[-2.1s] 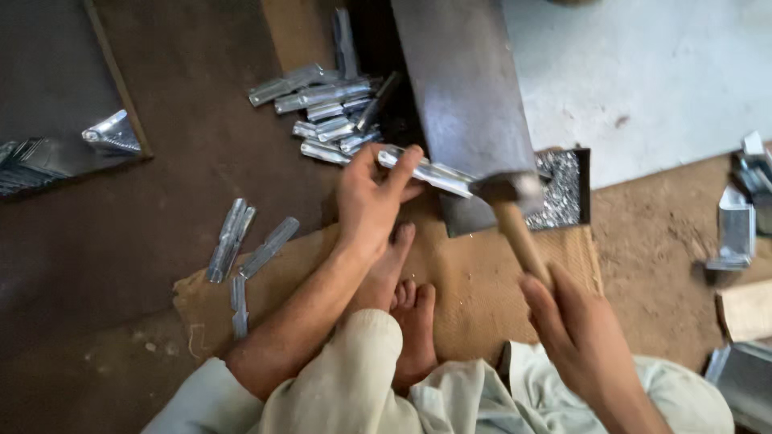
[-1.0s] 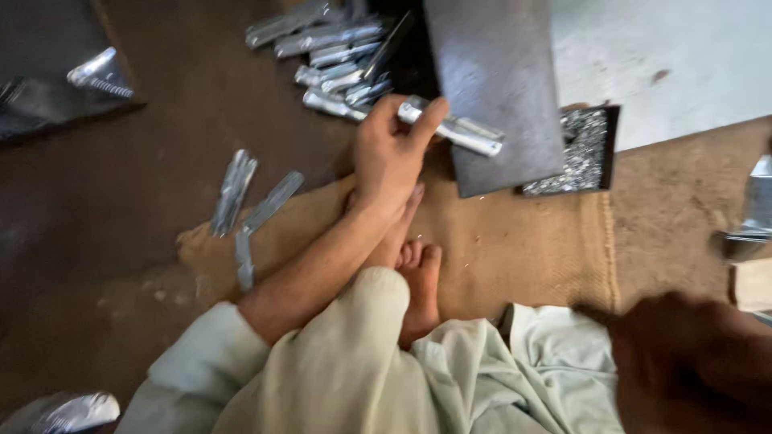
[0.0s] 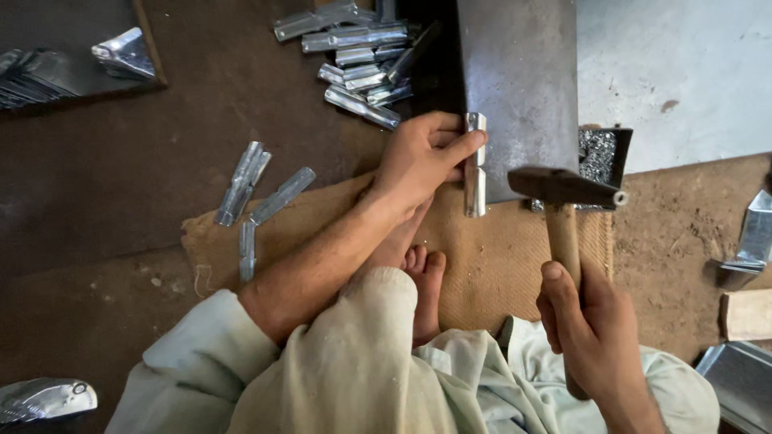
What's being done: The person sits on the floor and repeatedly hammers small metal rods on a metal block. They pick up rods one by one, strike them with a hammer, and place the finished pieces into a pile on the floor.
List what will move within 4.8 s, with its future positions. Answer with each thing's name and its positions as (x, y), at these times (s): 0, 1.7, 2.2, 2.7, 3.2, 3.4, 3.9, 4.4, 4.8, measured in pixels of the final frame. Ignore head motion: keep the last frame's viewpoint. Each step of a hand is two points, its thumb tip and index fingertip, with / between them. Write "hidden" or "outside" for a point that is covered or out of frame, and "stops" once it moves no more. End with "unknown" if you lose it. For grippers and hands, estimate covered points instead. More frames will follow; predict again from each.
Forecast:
wooden-handled hammer: (563, 241) (511, 296) (538, 300) (538, 300) (538, 300) (538, 300) (517, 304) (652, 274) (714, 259)
shiny folded metal piece: (475, 165) hidden (345, 98) stops
shiny folded metal piece: (282, 195) hidden (290, 186) (467, 146) (477, 151) (489, 132) (505, 146) stops
left hand: (478, 135)/(478, 130) (345, 113)/(334, 104) (299, 195)/(289, 180) (445, 173)/(448, 151) (452, 179)/(489, 156) (470, 162)/(489, 139) (489, 170)/(496, 151) (486, 168)/(495, 158) (477, 168)/(489, 159)
right hand: (551, 265)/(544, 291) (513, 320)/(519, 323) (561, 185)/(560, 173) (625, 194)/(622, 194) (555, 182)/(550, 171) (524, 161)/(528, 148) (518, 355)/(526, 343) (594, 297)/(578, 302) (632, 298)/(645, 297)

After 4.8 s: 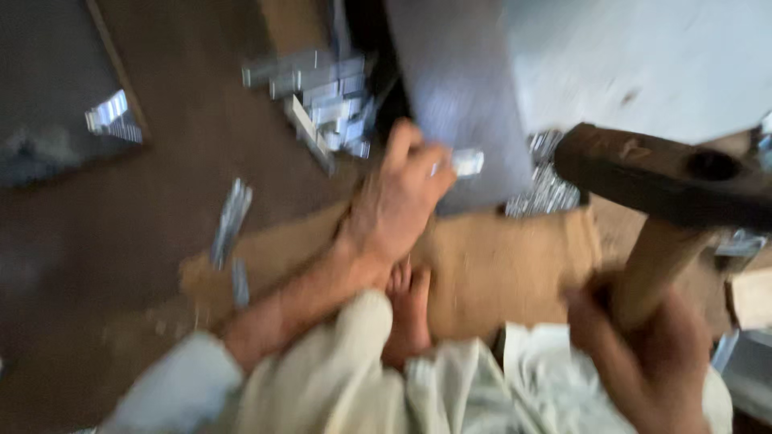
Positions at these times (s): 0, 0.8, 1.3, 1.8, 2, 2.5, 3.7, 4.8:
wooden-handled hammer: (661, 247) (506, 297) (514, 308) (514, 308) (513, 308) (558, 254) (528, 229) (497, 303)
shiny folded metal piece: (451, 164) (422, 165) (402, 156) (419, 148) (420, 148) (423, 154) (424, 151) (334, 94)
shiny folded metal piece: (228, 221) (228, 221) (228, 221) (228, 221) (228, 221) (228, 221) (228, 221) (265, 206)
left hand: (438, 184)/(448, 174) (411, 144)/(409, 156) (383, 140)/(387, 147) (397, 131)/(401, 138) (401, 133)/(404, 140) (406, 138)/(406, 147) (405, 125)/(400, 141) (275, 217)/(271, 208)
right hand: (599, 294)/(616, 291) (530, 299)/(526, 297) (497, 202)/(502, 193) (496, 248)/(521, 221) (518, 350)/(541, 338) (562, 309)/(551, 322) (546, 272)/(550, 288) (482, 174)/(490, 164)

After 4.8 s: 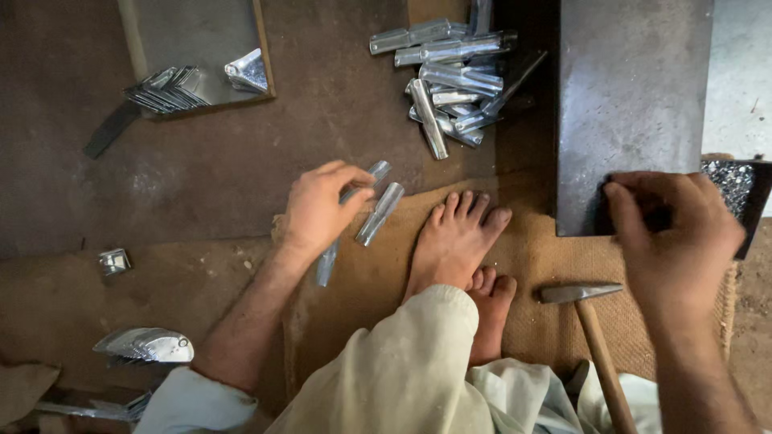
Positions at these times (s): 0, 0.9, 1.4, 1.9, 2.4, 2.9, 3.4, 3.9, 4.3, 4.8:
wooden-handled hammer: (597, 344) (673, 313) (679, 283) (670, 267) (746, 311) outside (594, 339) (610, 346) (610, 346) (595, 322)
shiny folded metal piece: (364, 181) (447, 191) (588, 182) (592, 179) (593, 184) (592, 181) (548, 171) (544, 167) (529, 146) (551, 154)
left hand: (372, 194)/(369, 184) (461, 187)/(459, 175) (567, 200)/(584, 186) (563, 203)/(577, 190) (570, 202)/(580, 186) (574, 203)/(582, 184) (562, 166)/(546, 152) (534, 148)/(529, 152) (513, 127)/(513, 134) (534, 132)/(529, 143)
right hand: (615, 196)/(630, 186) (641, 378)/(627, 376) (670, 372)/(653, 384) (668, 345)/(655, 364) (685, 344)/(655, 364) (733, 404)/(726, 377) (647, 375)/(637, 376) (628, 295)/(623, 276) (620, 192)/(624, 179) (587, 359)/(615, 345)

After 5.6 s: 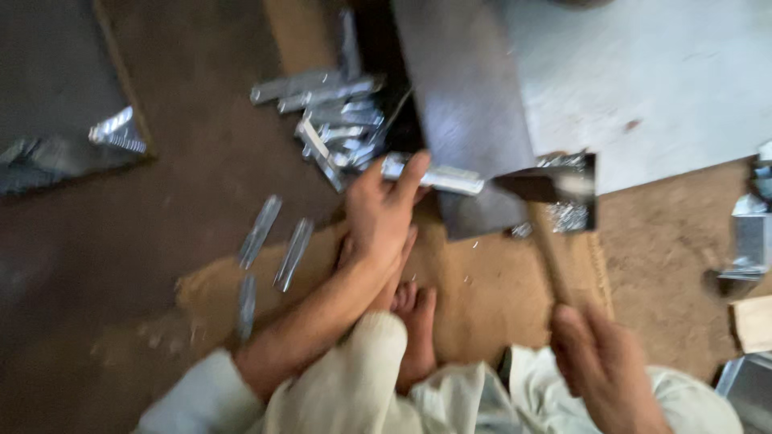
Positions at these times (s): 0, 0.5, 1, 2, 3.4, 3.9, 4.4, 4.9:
wooden-handled hammer: (545, 235) (632, 279) (542, 315) (514, 321) (545, 277) (555, 242) (590, 259) (545, 263)
shiny folded metal piece: (434, 176) (433, 177) (385, 127) (350, 114) stops
shiny folded metal piece: (293, 254) (293, 254) (330, 230) (417, 174) (451, 175) (452, 180) (452, 183) (453, 190)
left hand: (420, 159)/(417, 173) (417, 166)/(410, 184) (362, 123)/(361, 139) (417, 197)/(437, 174) (442, 198)/(452, 179) (444, 202)/(453, 185) (447, 202)/(450, 184) (444, 216)/(449, 198)
right hand: (561, 309)/(550, 328) (591, 327)/(605, 330) (545, 345)/(550, 363) (487, 189)/(493, 176) (547, 334)/(535, 343) (552, 303)/(552, 308) (591, 298)/(595, 303) (537, 307)/(545, 312)

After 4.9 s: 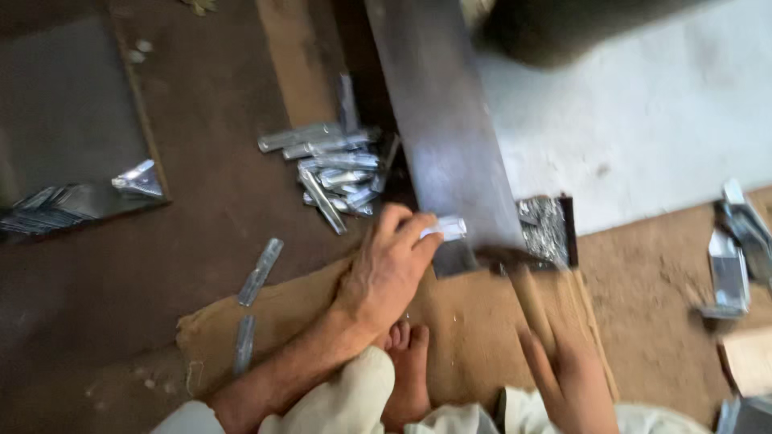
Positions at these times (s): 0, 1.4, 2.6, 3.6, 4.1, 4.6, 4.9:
wooden-handled hammer: (527, 295) (503, 362) (607, 301) (503, 364) (503, 364) (509, 358) (538, 318)
shiny folded metal piece: (439, 229) (415, 213) (423, 214) (346, 176) stops
shiny folded metal piece: (261, 271) (261, 271) (261, 271) (271, 263) (345, 242) (441, 221) (441, 223)
left hand: (431, 253)/(435, 237) (406, 203)/(403, 206) (416, 212)/(405, 228) (286, 267)/(272, 251) (362, 244)/(364, 225) (445, 239)/(439, 225) (437, 239)/(436, 225)
right hand: (525, 340)/(534, 345) (500, 390)/(523, 376) (578, 336)/(595, 341) (499, 295)/(507, 291) (465, 228)/(482, 220) (504, 391)/(535, 388) (564, 389)/(548, 396)

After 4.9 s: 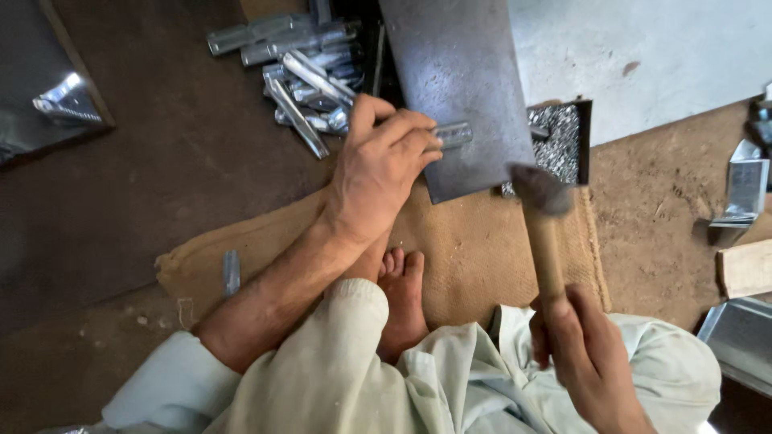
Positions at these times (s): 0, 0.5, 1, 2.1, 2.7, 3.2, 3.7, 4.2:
wooden-handled hammer: (544, 241) (532, 175) (626, 225) (535, 192) (514, 276) (514, 276) (535, 269) (506, 186)
shiny folded metal piece: (439, 137) (442, 139) (441, 139) (443, 145) (389, 145) (380, 124) (407, 131) (402, 132)
left hand: (434, 158)/(433, 140) (432, 161)/(438, 149) (423, 159)/(437, 151) (435, 166)/(436, 156) (377, 121)/(382, 129) (357, 106)/(364, 115) (391, 107)/(393, 120) (397, 108)/(397, 126)
right hand: (566, 312)/(547, 318) (550, 267)/(548, 287) (577, 262)/(563, 289) (540, 251)/(550, 267) (543, 239)/(550, 225) (467, 174)/(485, 133) (543, 327)/(536, 313) (537, 269)/(537, 292)

